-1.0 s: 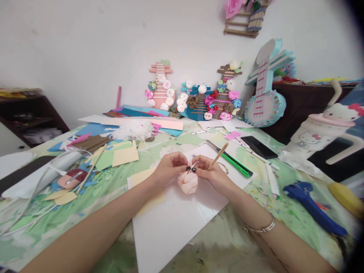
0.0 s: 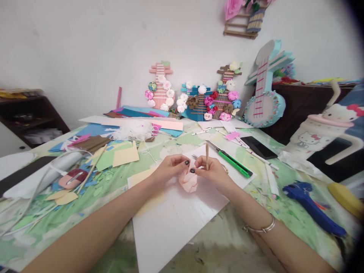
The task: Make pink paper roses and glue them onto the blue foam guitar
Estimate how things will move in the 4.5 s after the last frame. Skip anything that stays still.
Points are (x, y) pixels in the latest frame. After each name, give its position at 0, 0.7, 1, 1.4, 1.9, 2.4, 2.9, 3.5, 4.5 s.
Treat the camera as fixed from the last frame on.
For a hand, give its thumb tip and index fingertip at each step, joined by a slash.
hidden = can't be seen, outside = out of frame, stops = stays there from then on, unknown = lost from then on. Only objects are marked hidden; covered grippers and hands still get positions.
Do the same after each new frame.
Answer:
thin wooden stick: (207, 158) (211, 158) (205, 162) (210, 160) (211, 159) (207, 165) (207, 162) (207, 160) (200, 160)
left hand: (192, 164)/(190, 167) (195, 174)/(188, 168) (194, 171)/(187, 167) (193, 170)/(186, 166) (193, 173)/(189, 170) (192, 170)/(190, 171) (188, 175)/(189, 173) (189, 169)/(188, 170) (192, 168)/(188, 166)

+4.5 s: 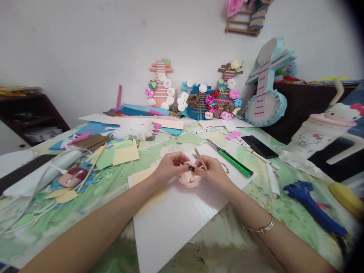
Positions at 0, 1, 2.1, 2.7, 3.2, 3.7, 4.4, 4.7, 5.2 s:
thin wooden stick: (201, 159) (193, 160) (196, 159) (197, 163) stops
left hand: (193, 167)/(189, 165) (189, 163)/(188, 160) (186, 161)/(186, 158) (191, 166)/(188, 162) stops
right hand: (194, 170)/(197, 169) (201, 159)/(200, 162) (200, 158)/(202, 162) (196, 162)/(201, 167) (194, 163)/(201, 169) (195, 162)/(204, 167) (194, 163)/(205, 166) (193, 164)/(204, 166) (194, 165)/(201, 167)

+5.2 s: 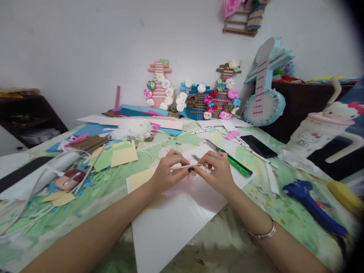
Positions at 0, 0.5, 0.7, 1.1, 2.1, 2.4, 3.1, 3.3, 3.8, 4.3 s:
pale pink paper rose: (187, 173) (187, 173) (187, 170) (186, 175) (183, 179) (182, 179) (183, 178) stops
left hand: (191, 167)/(191, 169) (189, 171)/(194, 165) (189, 167)/(191, 163) (190, 168)/(191, 162) (182, 157)/(190, 164) (184, 158)/(190, 164) (188, 161)/(185, 167) (188, 163)/(186, 167) (190, 168)/(190, 168) (189, 167)/(189, 169)
right hand: (192, 166)/(199, 168) (193, 165)/(200, 167) (195, 163)/(200, 165) (198, 161)/(202, 164) (205, 160)/(194, 161) (205, 162)/(195, 161) (206, 159)/(198, 161) (205, 159)/(199, 161) (195, 164)/(202, 168) (195, 163)/(203, 168)

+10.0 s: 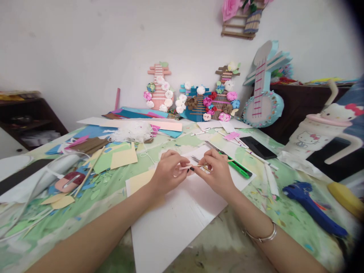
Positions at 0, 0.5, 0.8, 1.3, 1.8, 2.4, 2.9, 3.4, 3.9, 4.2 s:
left hand: (187, 169)/(189, 165) (187, 169)/(190, 163) (186, 163)/(186, 159) (186, 162)/(184, 161) (187, 161)/(181, 161) (182, 165)/(185, 165) (178, 169)/(182, 165) (184, 166)/(182, 165) stops

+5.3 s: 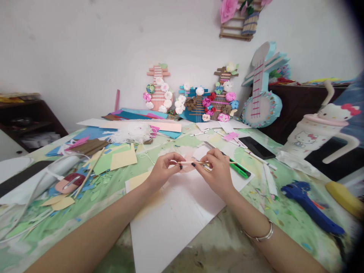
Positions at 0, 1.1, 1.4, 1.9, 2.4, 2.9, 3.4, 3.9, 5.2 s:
pale pink paper rose: (187, 165) (185, 167) (185, 168) (185, 167) (185, 167) (184, 167) (184, 170) stops
left hand: (184, 167)/(184, 164) (182, 171)/(183, 165) (184, 170)/(182, 167) (187, 165)/(183, 167) (186, 166)/(182, 167) (183, 159)/(184, 157) (184, 164)/(185, 166) stops

